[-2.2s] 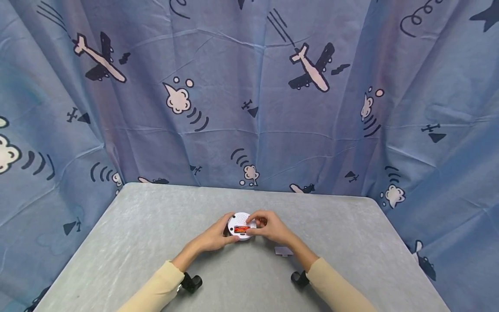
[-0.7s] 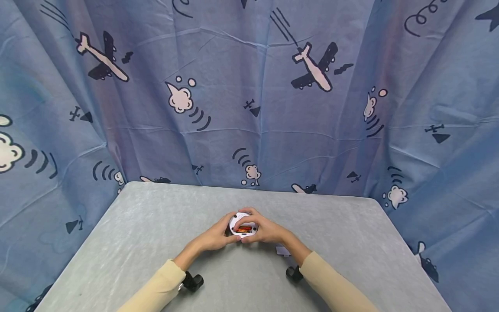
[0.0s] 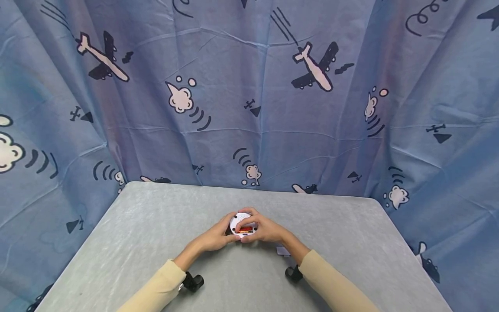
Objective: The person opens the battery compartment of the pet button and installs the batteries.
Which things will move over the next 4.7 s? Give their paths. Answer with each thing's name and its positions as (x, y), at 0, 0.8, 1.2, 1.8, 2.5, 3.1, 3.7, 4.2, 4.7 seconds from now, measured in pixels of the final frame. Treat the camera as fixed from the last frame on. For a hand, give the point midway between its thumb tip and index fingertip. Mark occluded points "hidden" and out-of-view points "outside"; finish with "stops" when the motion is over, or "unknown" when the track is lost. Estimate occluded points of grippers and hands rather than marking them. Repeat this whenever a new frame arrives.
white battery cover: (282, 250) (282, 250) (282, 250) (282, 250) (285, 251) (287, 250) (289, 249) (288, 245) (282, 237)
right hand: (248, 236) (260, 227) (279, 223) (290, 230) (296, 244) (296, 251) (299, 251) (298, 248) (292, 240)

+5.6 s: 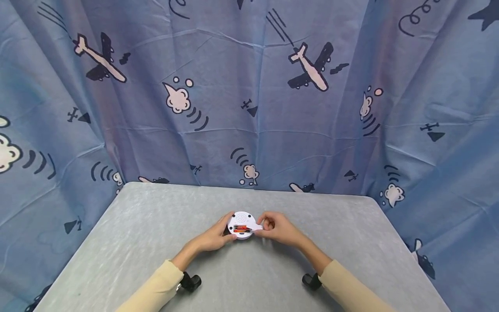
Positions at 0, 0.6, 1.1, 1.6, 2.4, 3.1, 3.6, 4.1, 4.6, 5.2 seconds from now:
white battery cover: (254, 226) (243, 227) (242, 228) (242, 229) (241, 229) (241, 229) (242, 229) (241, 229) (242, 229) (243, 224)
right hand: (265, 229) (254, 229) (253, 230) (252, 231) (252, 222) (248, 221) (248, 220) (246, 224) (246, 224) (248, 219)

